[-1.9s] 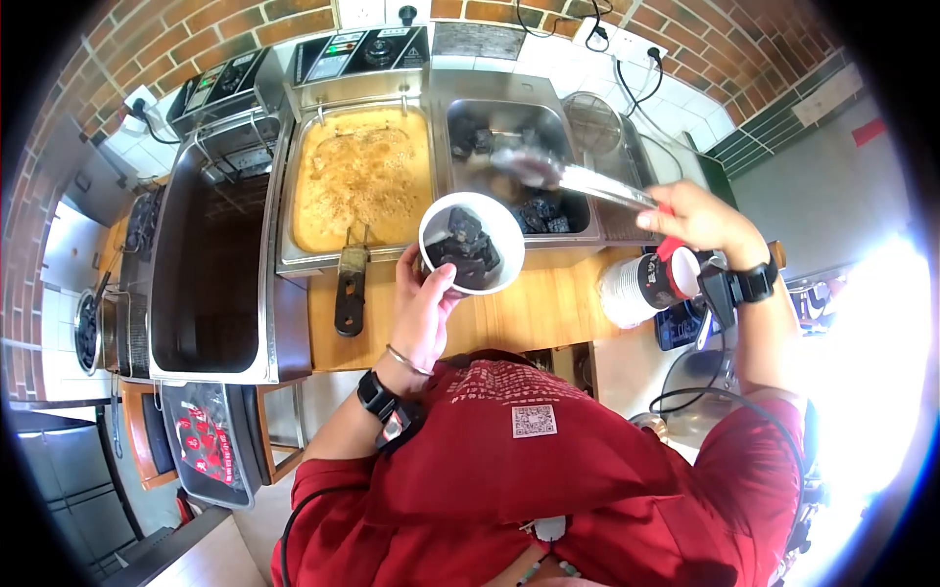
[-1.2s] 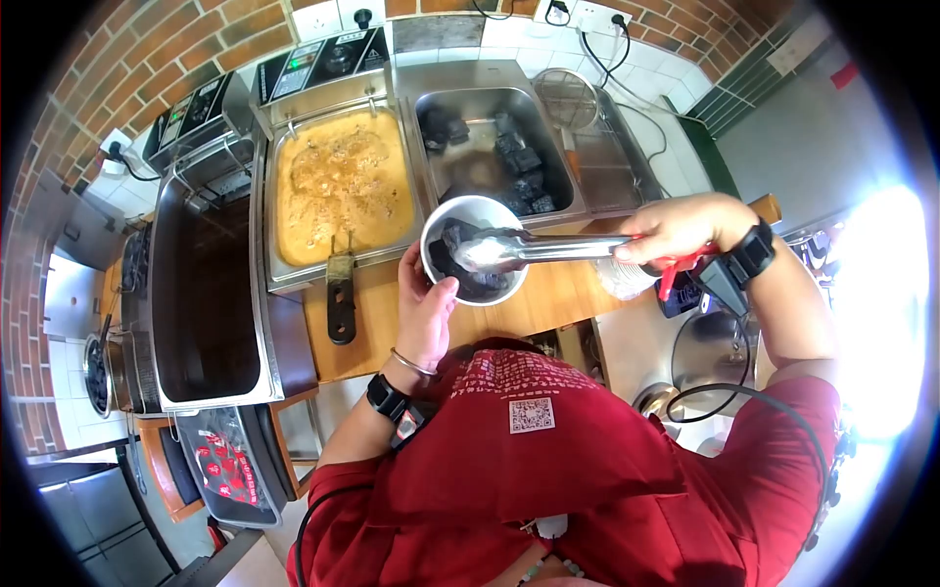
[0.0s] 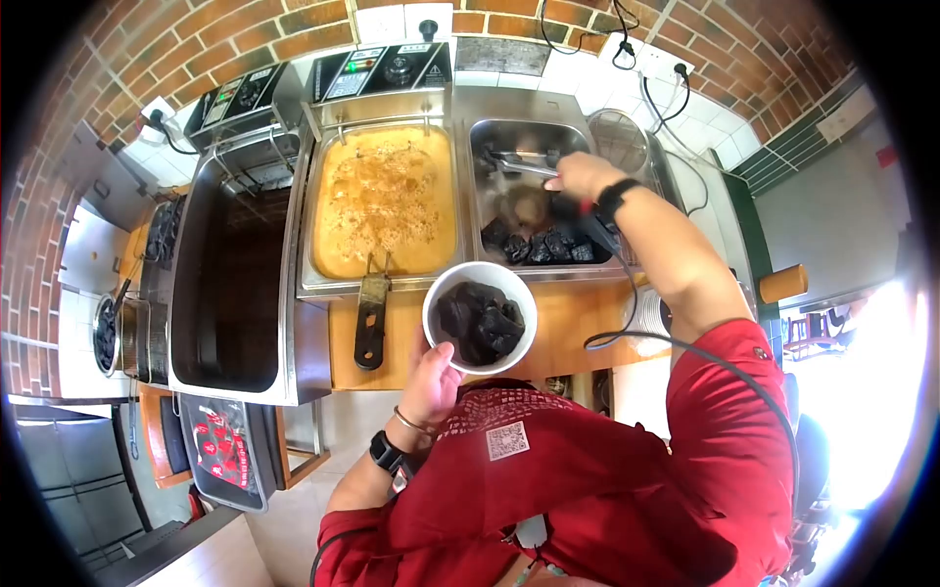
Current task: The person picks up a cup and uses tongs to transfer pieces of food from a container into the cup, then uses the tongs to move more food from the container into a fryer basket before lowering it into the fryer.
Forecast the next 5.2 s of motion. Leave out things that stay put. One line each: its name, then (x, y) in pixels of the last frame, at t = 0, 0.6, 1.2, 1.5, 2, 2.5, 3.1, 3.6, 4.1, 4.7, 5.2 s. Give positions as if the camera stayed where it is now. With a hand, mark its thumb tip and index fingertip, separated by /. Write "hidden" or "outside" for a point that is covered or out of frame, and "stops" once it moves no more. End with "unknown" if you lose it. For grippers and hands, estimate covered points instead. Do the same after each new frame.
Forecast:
metal tongs with red grips: (529, 166) (610, 297) (600, 218) (540, 218) (548, 186) (546, 164) (599, 237) (582, 382) (617, 434) (694, 534) outside
paper cup with white inside: (480, 318) (506, 331) (472, 341) (483, 342) (491, 342) (489, 337) (480, 337) (553, 378) (627, 442) (692, 521) outside
black tofu cube: hidden (514, 168) (514, 168) (514, 168) (514, 168) (507, 164) (507, 226) (541, 375) hidden hidden hidden
left hand: (446, 344)/(442, 309) (462, 323)/(454, 284) (422, 345)/(443, 313) (437, 365)/(440, 326) (450, 363)/(455, 329) (451, 365)/(455, 330) (453, 342)/(449, 308) (504, 366)/(493, 321) (554, 398)/(564, 354) (638, 474)/(657, 447) (653, 551)/(662, 534)
right hand: (549, 188)/(565, 181) (663, 336)/(695, 294) (651, 254)/(675, 224) (572, 235)/(594, 213) (582, 206)/(601, 196) (567, 178)/(593, 175) (650, 272)/(674, 257) (639, 416)/(651, 416) (626, 471)/(650, 471) (689, 575)/(712, 571) outside

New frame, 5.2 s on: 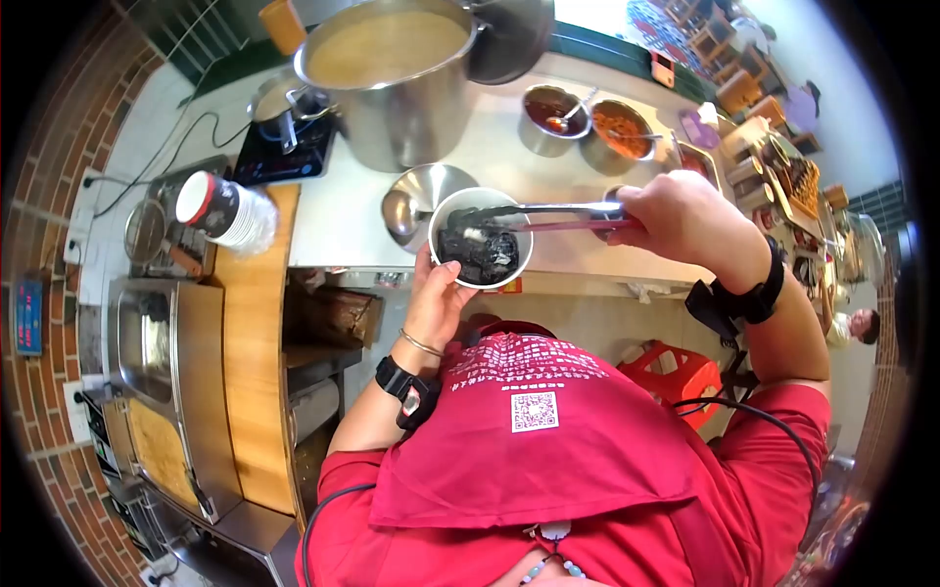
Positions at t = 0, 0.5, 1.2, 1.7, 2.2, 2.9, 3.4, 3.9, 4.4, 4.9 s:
metal tongs with red grips: (551, 217) (649, 211) (629, 223) (635, 207) (607, 210) (650, 230) (607, 245) (449, 248) (351, 264) (181, 226)
paper cup with white inside: (480, 238) (556, 225) (578, 227) (555, 211) (567, 212) (569, 228) (571, 217) (560, 222) stops
paper cup with white inside: (207, 203) (207, 203) (207, 203) (207, 203) (207, 203) (207, 203) (207, 203) (208, 199) (162, 175) (243, 294)
left hand: (451, 262)/(450, 232) (526, 242)/(516, 219) (555, 254)/(529, 214) (532, 235)/(508, 208) (546, 238)/(521, 206) (557, 242)/(535, 224) (563, 239)/(540, 232) (194, 210)/(183, 203) (144, 194)/(143, 193) (177, 332)/(187, 323)
right hand: (622, 241)/(642, 219) (691, 246)/(708, 235) (664, 256)/(682, 254) (681, 246)/(699, 237) (653, 246)/(657, 248) (678, 273)/(697, 270) (640, 290)/(664, 283) (500, 292)/(529, 279) (385, 308)/(419, 285) (200, 287)/(214, 260)

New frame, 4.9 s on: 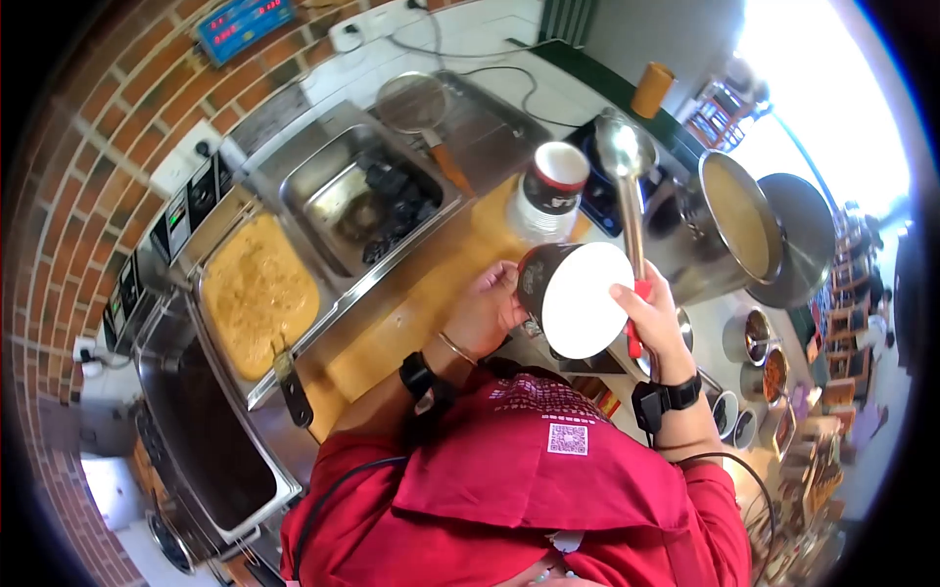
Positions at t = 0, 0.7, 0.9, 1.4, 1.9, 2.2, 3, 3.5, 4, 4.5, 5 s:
metal tongs with red grips: (630, 220) (411, 154) (396, 157) (393, 162) (410, 158) (429, 242) (435, 270) (410, 166) (385, 194) (382, 206) (406, 168)
paper cup with white inside: (576, 298) (432, 330) (431, 337) (431, 330) (393, 304) (405, 295) (410, 301) (396, 319) (419, 334) (430, 327) (386, 296)
black tofu cube: hidden hidden hidden hidden hidden (367, 209) (367, 209) (367, 209) (367, 209) (357, 229) (326, 201)
left hand: (509, 267)/(521, 271) (395, 353)/(405, 334) (394, 359)/(413, 344) (391, 350)/(405, 331) (361, 335)/(361, 322) (375, 324)/(362, 318) (396, 328)/(355, 312) (373, 347)/(358, 336) (393, 356)/(380, 345) (403, 350)/(388, 337) (363, 325)/(355, 317)
right hand: (612, 285)/(616, 268) (457, 145)/(444, 112) (425, 140)/(410, 117) (416, 143)/(412, 125) (459, 137)/(465, 107) (483, 206)/(471, 166) (476, 256)/(493, 226) (456, 154)/(463, 116) (413, 177)/(412, 148) (418, 194)/(422, 188) (460, 170)/(480, 150)

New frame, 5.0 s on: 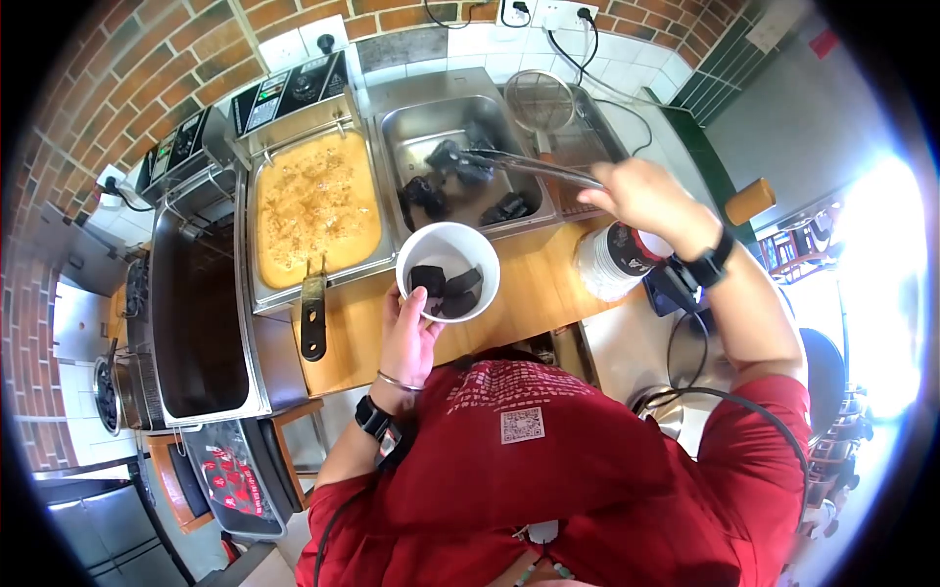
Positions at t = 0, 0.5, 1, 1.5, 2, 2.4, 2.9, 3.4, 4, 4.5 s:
metal tongs with red grips: (536, 167) (561, 251) (566, 234) (541, 161) (520, 184) (524, 184) (514, 199) (537, 277) (533, 276) (549, 260)
paper cup with white inside: (448, 271) (469, 266) (461, 294) (467, 314) (466, 319) (467, 317) (464, 314) (455, 292) (458, 281) (454, 276)
black tofu cube: (445, 157) (447, 266) hidden hidden hidden hidden hidden hidden hidden hidden
left hand: (421, 291)/(413, 278) (443, 284)/(426, 262) (425, 297)/(442, 282) (431, 322)/(439, 303) (431, 325)/(437, 306) (433, 323)/(435, 305) (432, 323)/(435, 308) (425, 306)/(419, 289) (435, 301)/(410, 270) (432, 299)/(409, 270)
right hand: (585, 197)/(608, 188) (622, 281)/(648, 250) (595, 286)/(621, 268) (586, 174)/(592, 143) (561, 180)/(555, 154) (558, 185)/(566, 157) (551, 203)/(566, 199) (606, 269)/(624, 245) (598, 294)/(619, 274) (624, 278)/(649, 257)

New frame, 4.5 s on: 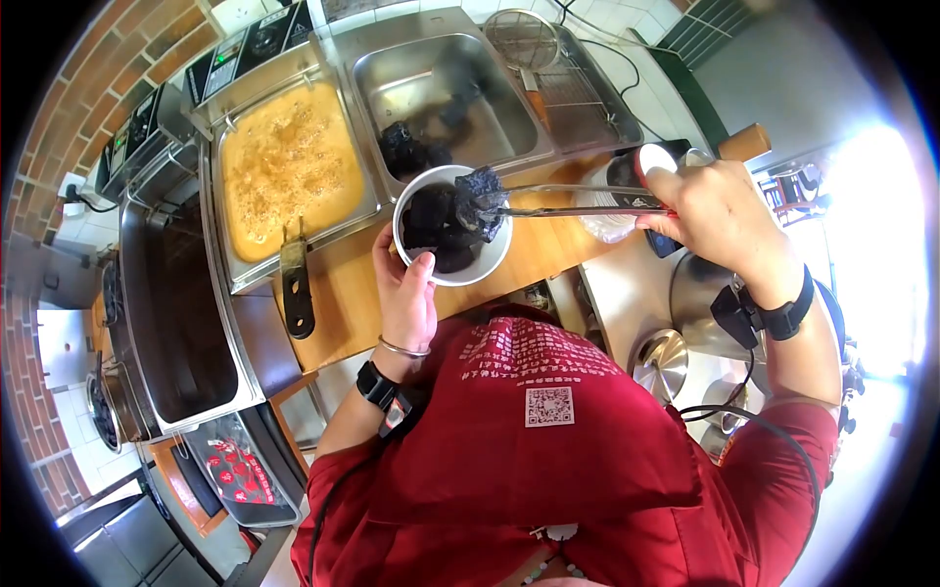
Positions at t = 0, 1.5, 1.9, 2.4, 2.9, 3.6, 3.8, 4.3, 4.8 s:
metal tongs with red grips: (566, 200) (600, 205) (554, 157) (681, 231) (654, 213) (715, 198) (667, 213) (651, 216) (689, 204)
paper cup with white inside: (452, 225) (466, 213) (501, 265) (534, 266) (527, 258) (539, 234) (542, 235) (561, 241) (557, 233)
left hand: (430, 253)/(399, 222) (432, 236)/(421, 216) (450, 253)/(479, 236) (504, 243)/(519, 241) (501, 237)/(507, 235) (508, 222)/(520, 218) (514, 226)/(523, 221) (546, 230)/(538, 226) (539, 217)/(538, 215)
right hand: (651, 219)/(677, 197) (674, 239)/(691, 203) (594, 237)/(605, 207) (659, 270)/(671, 262) (645, 253)/(656, 251) (686, 236)/(694, 228) (662, 258)/(678, 239) (647, 259)/(659, 252) (672, 244)/(682, 242)

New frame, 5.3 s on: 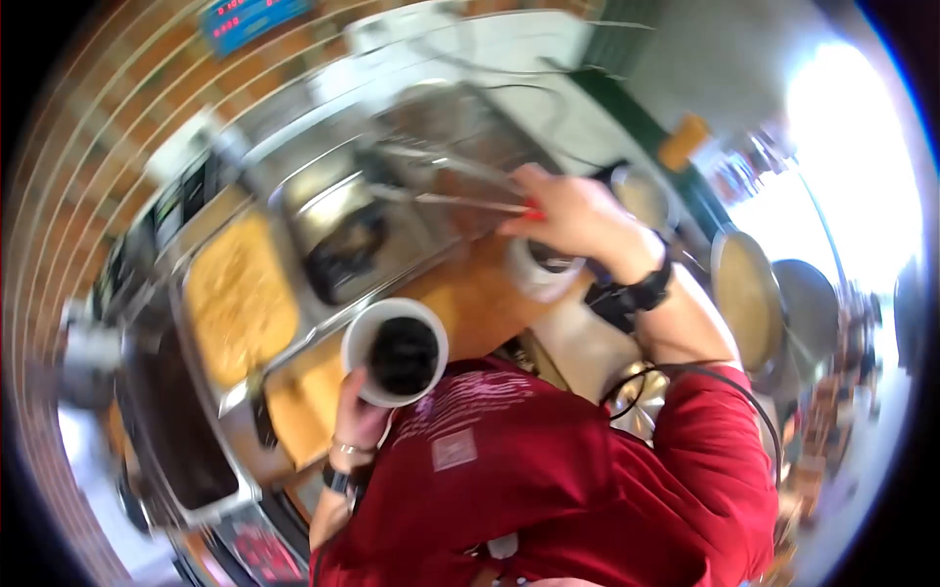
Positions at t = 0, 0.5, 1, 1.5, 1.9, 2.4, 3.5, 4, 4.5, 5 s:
metal tongs with red grips: (452, 182) (335, 235) (341, 239) (373, 331) (381, 233) (365, 248) (387, 347) (390, 300) (377, 195) (373, 201)
paper cup with white inside: (395, 351) (348, 387) (344, 386) (346, 363) (358, 366) (368, 367) (367, 353) (359, 349) (373, 355) (374, 355)
black tofu cube: (361, 262) (361, 262) (361, 262) (361, 262) (361, 262) (351, 263) (362, 350) (363, 346) hidden hidden
left hand: (380, 380)/(383, 350) (316, 407)/(343, 383) (312, 409)/(334, 383) (319, 386)/(327, 371) (333, 388)/(337, 371) (342, 391)/(343, 371) (361, 374)/(333, 362) (344, 374)/(332, 359) (353, 377)/(344, 361) (352, 376)/(361, 364)
right hand: (505, 231)/(528, 190) (369, 227)/(360, 193) (370, 230)/(382, 212) (426, 306)/(424, 262) (420, 231)/(430, 193) (405, 224)/(410, 226) (417, 348)/(446, 328) (444, 306)/(462, 264) (397, 212)/(426, 178) (408, 204)/(417, 198)

